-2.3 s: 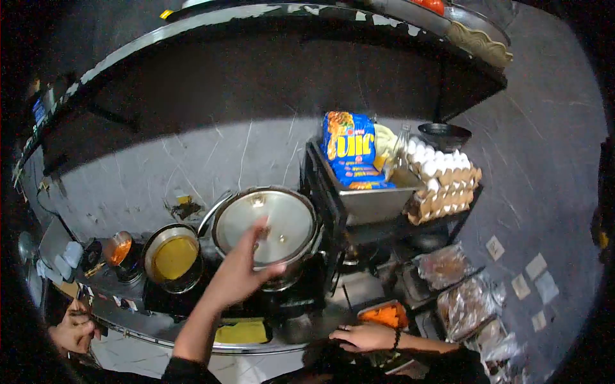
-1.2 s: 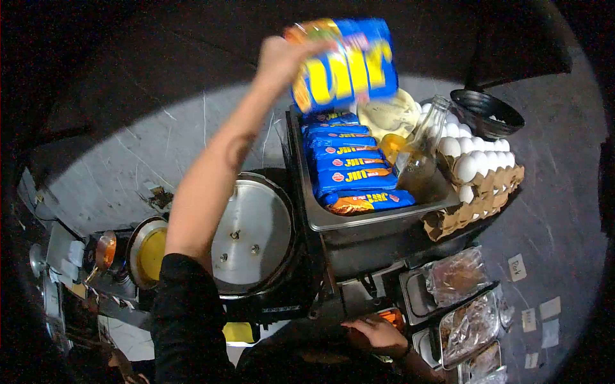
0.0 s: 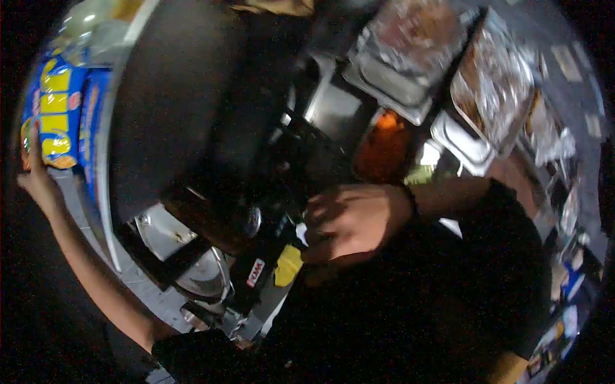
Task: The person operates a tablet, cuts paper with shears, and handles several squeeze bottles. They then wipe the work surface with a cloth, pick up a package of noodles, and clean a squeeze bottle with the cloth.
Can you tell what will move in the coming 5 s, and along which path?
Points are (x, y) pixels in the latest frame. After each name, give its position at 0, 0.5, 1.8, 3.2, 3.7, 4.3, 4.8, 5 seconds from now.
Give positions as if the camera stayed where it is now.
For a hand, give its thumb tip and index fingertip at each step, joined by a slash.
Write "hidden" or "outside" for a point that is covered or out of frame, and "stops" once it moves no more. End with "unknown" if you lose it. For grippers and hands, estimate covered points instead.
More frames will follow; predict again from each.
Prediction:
blue and yellow noodle multipack: (54, 113) (74, 217) hidden hidden hidden hidden hidden hidden
squeeze bottle with blue cap: hidden (492, 274) (488, 197) (399, 328) outside outside outside outside
right hand: (331, 254)/(326, 248) (355, 320)/(352, 313) (474, 302)/(476, 303) (348, 353)/(349, 351) outside outside/(302, 383) outside outside

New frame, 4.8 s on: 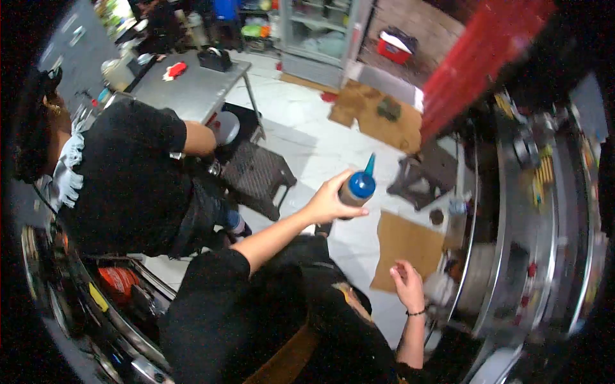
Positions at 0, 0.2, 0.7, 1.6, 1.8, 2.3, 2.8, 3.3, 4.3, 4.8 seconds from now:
squeeze bottle with blue cap: (357, 190) (341, 130) (320, 48) (225, 16) (210, 23) (185, 22) (177, 22) (175, 21) (171, 19) hidden
red and white cloth: (175, 71) (175, 71) (175, 71) (175, 71) (175, 71) (171, 54) (170, 26) (155, 44) (165, 20) (161, 30)
left hand: (367, 213)/(363, 185) (355, 139)/(343, 123) (331, 51)/(316, 46) (233, 12)/(223, 17) (215, 17)/(205, 26) (188, 15)/(182, 26) (180, 17)/(170, 26) (169, 44)/(162, 47) (178, 13)/(169, 19) (171, 26)/(165, 31)
right hand: (393, 272)/(398, 265) (395, 198)/(396, 198) (389, 129)/(390, 132) (219, 34)/(215, 36) (188, 48)/(181, 50) (170, 43)/(168, 50) (176, 14)/(169, 20) (151, 36)/(152, 38) (170, 3)/(157, 20) (164, 19)/(157, 22)

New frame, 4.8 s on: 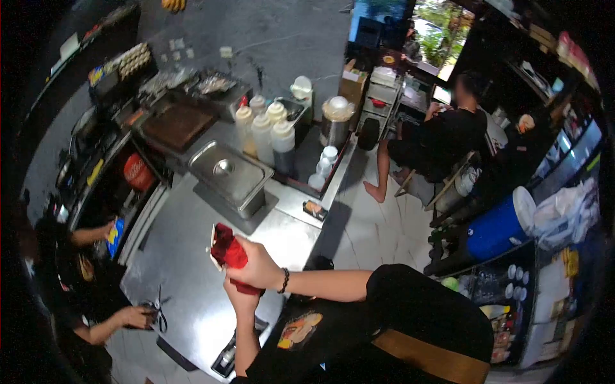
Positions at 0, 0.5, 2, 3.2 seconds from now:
squeeze bottle with blue cap: hidden hidden (253, 269) (229, 284)
red and white cloth: (231, 254) (243, 263) (270, 265) (235, 257)
left hand: (258, 271)/(245, 260) (269, 298)/(264, 275) (272, 266)/(237, 257) (247, 299)/(216, 252)
right hand: (227, 268)/(225, 244) (249, 287)/(230, 271) (257, 249)/(250, 254) (238, 274)/(217, 250)

